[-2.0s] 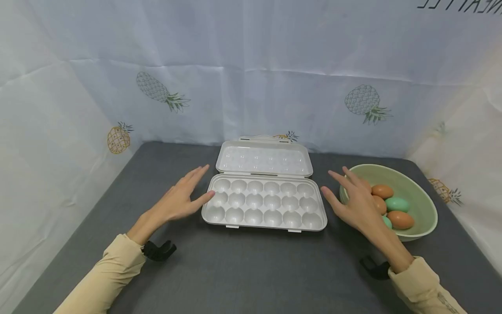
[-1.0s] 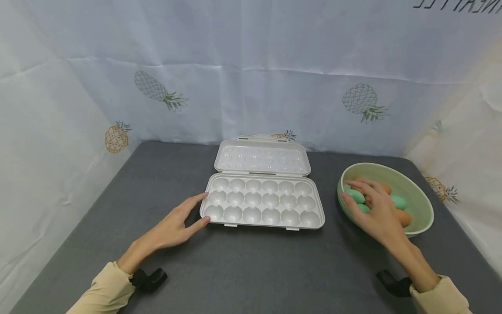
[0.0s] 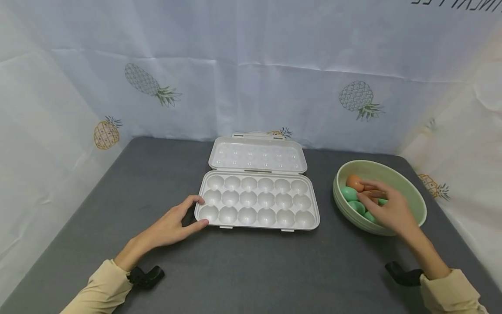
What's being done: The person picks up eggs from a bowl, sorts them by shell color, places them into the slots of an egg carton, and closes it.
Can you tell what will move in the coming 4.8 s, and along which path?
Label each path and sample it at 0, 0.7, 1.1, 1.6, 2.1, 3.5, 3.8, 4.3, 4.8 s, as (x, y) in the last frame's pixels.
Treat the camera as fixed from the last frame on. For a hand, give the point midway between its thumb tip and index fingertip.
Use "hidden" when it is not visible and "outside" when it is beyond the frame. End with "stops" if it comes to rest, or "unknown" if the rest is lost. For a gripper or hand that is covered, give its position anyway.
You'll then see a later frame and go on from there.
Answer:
mint green egg: (350, 194) (350, 194) (350, 194) (348, 194) (347, 192) (347, 193) (348, 189) (348, 183) (343, 167)
right hand: (362, 190) (358, 192) (348, 193) (345, 189) (345, 190) (345, 194) (344, 189) (345, 183) (343, 164)

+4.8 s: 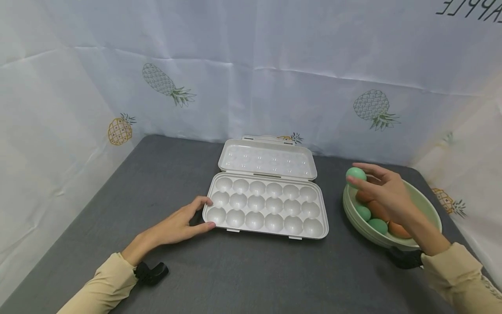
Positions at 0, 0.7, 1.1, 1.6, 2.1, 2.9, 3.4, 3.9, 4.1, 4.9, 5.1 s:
mint green egg: (356, 176) (321, 162) (299, 159) (265, 162) (241, 166) (223, 181) stops
right hand: (355, 173) (321, 157) (296, 154) (262, 158) (236, 162) (219, 177) (220, 181) (220, 183) (220, 184) (234, 164) (248, 158)

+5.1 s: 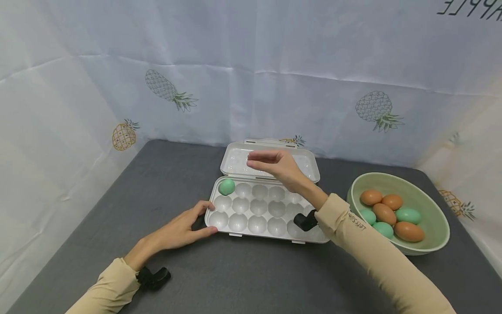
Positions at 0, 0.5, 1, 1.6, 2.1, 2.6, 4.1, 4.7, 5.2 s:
mint green egg: (368, 216) (368, 216) (368, 216) (368, 216) (368, 216) (368, 216) (364, 197) (360, 183) (351, 178)
right hand: (250, 161) (319, 152) (399, 180) (385, 201) (373, 208) (362, 216) (364, 195) (361, 180) (352, 172)

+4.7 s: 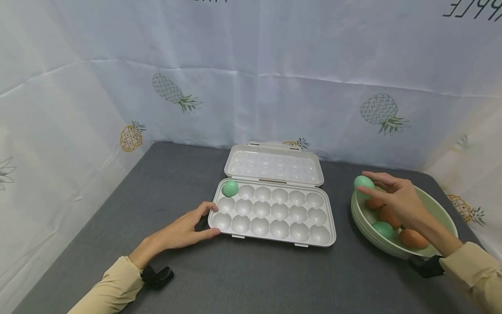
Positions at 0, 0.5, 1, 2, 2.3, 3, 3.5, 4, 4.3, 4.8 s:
mint green egg: (364, 186) (354, 180) (324, 171) (266, 172) (254, 176) (246, 189) stops
right hand: (365, 183) (355, 175) (322, 168) (263, 168) (251, 172) (240, 190) (242, 192) (242, 192) (242, 190) (258, 176)

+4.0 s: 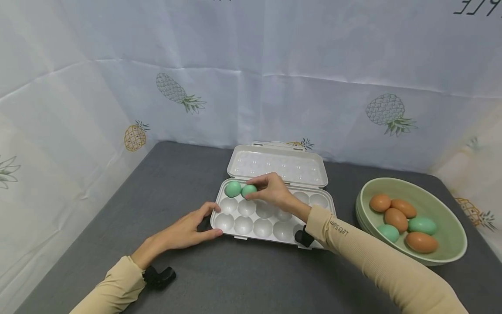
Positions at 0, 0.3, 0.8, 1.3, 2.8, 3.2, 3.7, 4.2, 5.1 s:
mint green egg: (388, 233) (388, 233) (388, 233) (388, 233) (388, 233) (388, 233) (388, 233) (389, 234) (385, 222)
right hand: (244, 192) (245, 191) (261, 177) (292, 167) (383, 213) (383, 222) (387, 231) (383, 236) (383, 222)

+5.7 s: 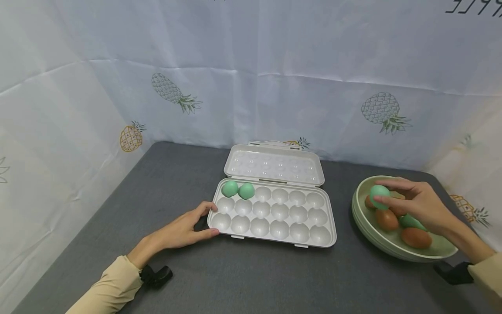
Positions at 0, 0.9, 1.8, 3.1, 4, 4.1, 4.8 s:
mint green egg: (380, 196) (339, 173) (313, 167) (263, 189) stops
right hand: (382, 193) (337, 168) (312, 164) (260, 188) (260, 194) (260, 194) (265, 183)

